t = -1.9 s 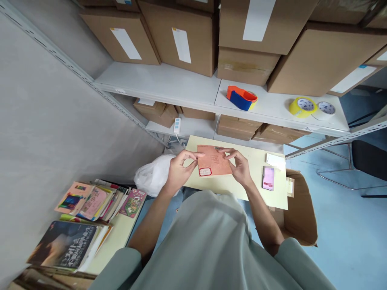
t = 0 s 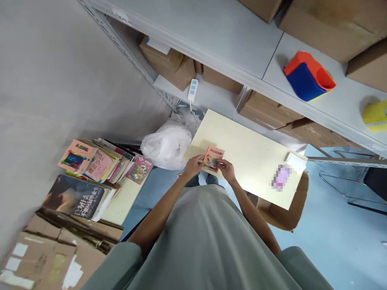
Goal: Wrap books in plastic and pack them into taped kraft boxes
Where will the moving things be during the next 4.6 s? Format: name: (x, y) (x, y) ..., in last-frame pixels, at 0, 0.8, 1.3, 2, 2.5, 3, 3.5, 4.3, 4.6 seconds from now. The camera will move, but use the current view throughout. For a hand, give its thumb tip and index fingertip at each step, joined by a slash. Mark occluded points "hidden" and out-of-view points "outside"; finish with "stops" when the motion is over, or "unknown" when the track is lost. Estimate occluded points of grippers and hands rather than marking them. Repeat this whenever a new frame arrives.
small pink book: (213, 159) (210, 125) stops
translucent white plastic sheet: hidden hidden (164, 141) (137, 131) (190, 129) (253, 154) (261, 153) (254, 159) (247, 162)
left hand: (204, 162)/(207, 157) (170, 146)/(166, 140) (158, 147)/(162, 148) (129, 133)/(131, 132) (178, 121)/(184, 118) (243, 155)/(240, 151) (256, 149)/(246, 147) (244, 149)/(240, 147) (225, 148)/(220, 148)
right hand: (217, 163)/(216, 162) (204, 144)/(205, 144) (183, 138)/(182, 139) (149, 132)/(156, 118) (203, 131)/(202, 134) (270, 150)/(260, 150) (269, 161)/(263, 153) (259, 165)/(254, 167) (267, 163)/(267, 166)

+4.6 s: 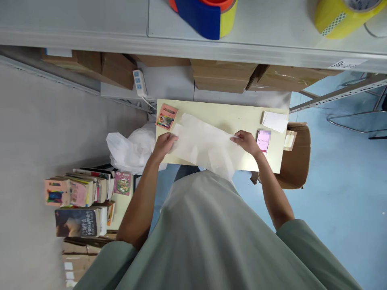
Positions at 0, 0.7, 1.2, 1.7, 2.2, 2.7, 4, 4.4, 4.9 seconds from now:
small pink book: (167, 116) (167, 116) (167, 116) (167, 116) (168, 117) (166, 119) (213, 139) stops
translucent white plastic sheet: (206, 145) (204, 138) (206, 139) (205, 139) stops
left hand: (178, 138)/(175, 140) (188, 142)/(181, 132) (197, 150)/(196, 129) (192, 145)/(188, 126) (162, 126)/(160, 119) (159, 123)/(159, 123) (206, 143)/(205, 144) stops
right hand: (230, 138)/(235, 140) (223, 129)/(226, 121) (213, 143)/(221, 132) (214, 146)/(227, 130) (158, 140)/(169, 126) (157, 139)/(169, 129) (219, 146)/(218, 147) (228, 143)/(230, 143) (229, 138)/(230, 141)

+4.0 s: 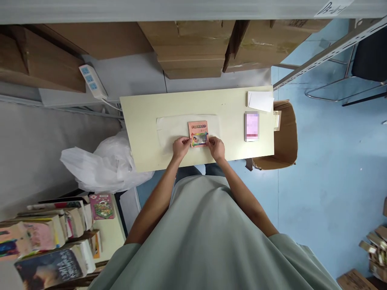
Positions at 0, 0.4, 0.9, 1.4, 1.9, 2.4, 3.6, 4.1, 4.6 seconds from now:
small pink book: (198, 133) (198, 133) (197, 133) (195, 131) (196, 132) (196, 130) (182, 135) (181, 132) (184, 136)
translucent white plastic sheet: (187, 134) (187, 134) (186, 134) (181, 133) (182, 133) (181, 132) (178, 136) (178, 131) (182, 134)
left hand: (192, 139)/(192, 140) (190, 138)/(191, 140) (190, 139)/(189, 138) (204, 143)/(204, 144) (199, 144)/(199, 146) (208, 139)/(200, 132) (179, 146)/(186, 151) (178, 143)/(171, 132) (176, 143)/(176, 131)
right hand: (207, 139)/(207, 141) (217, 134)/(218, 134) (216, 128)/(217, 131) (197, 130)/(199, 132) (199, 126)/(196, 125) (195, 126)/(195, 124) (181, 122)/(183, 121) (182, 121)/(183, 113) (191, 140)/(194, 137)

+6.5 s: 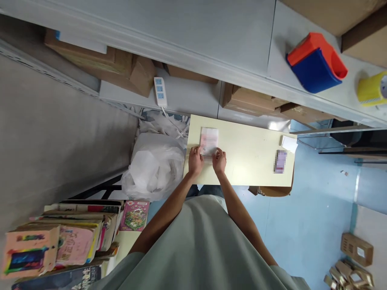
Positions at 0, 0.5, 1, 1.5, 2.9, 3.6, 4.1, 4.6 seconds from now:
small pink book: (209, 142) (203, 136) stops
translucent white plastic sheet: (209, 142) (203, 136) stops
small kraft box with white labels: outside outside outside outside outside outside (268, 218) (268, 168)
left hand: (199, 156)/(203, 146) (186, 160)/(188, 151) (182, 226)/(182, 217) outside outside outside (269, 250)/(248, 215) (255, 172)/(246, 160)
right hand: (215, 153)/(215, 148) (211, 154)/(212, 148) (208, 212)/(206, 200) outside/(187, 272) outside (260, 288)/(251, 253) (303, 231)/(292, 213) (293, 181)/(286, 175)

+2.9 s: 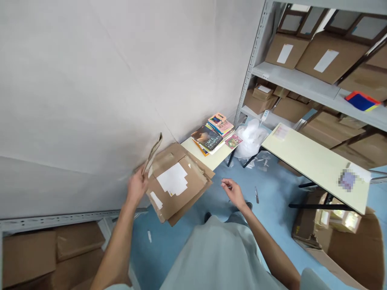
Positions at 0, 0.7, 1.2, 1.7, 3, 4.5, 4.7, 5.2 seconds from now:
small kraft box with white labels: (152, 155) (274, 148) (319, 152) (322, 144) (318, 150) (313, 150) stops
left hand: (150, 171)/(150, 167) (278, 145)/(267, 145) (322, 139)/(309, 142) (317, 131)/(310, 133) (318, 133)/(312, 136) (319, 135)/(308, 137) (320, 136)/(311, 135) (316, 137)/(314, 132)
right hand: (222, 183)/(220, 182) (312, 160)/(307, 157) (356, 164)/(348, 165) (349, 150)/(345, 153) (344, 152)/(335, 153) (343, 148)/(334, 152) (348, 149)/(340, 151) (344, 147)/(342, 149)

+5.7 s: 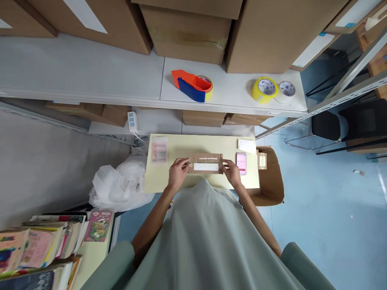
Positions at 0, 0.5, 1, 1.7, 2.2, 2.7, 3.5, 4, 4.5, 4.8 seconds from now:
small kraft box with white labels: (205, 164) (207, 163) (205, 164) (205, 164) (205, 164) (205, 164) (205, 164) (206, 163) (212, 161) (213, 162)
orange and blue tape dispenser: (192, 85) (192, 85) (192, 85) (189, 95) (190, 156) (188, 167) (206, 179) (201, 172) (193, 168) (190, 169)
left hand: (191, 163)/(191, 160) (190, 164)/(191, 162) (177, 128)/(188, 119) (150, 130)/(155, 124) (148, 162)/(149, 154) (154, 173)/(155, 173) (165, 168)/(172, 170) (170, 163)/(176, 167) (186, 158)/(189, 163) (190, 163)/(190, 161)
right hand: (221, 164)/(219, 161) (220, 165)/(218, 163) (197, 105)/(200, 93) (187, 106)/(195, 96) (187, 163)/(190, 160) (189, 175)/(189, 172) (201, 183)/(215, 182) (195, 174)/(211, 175) (187, 167)/(203, 169) (184, 169)/(200, 171)

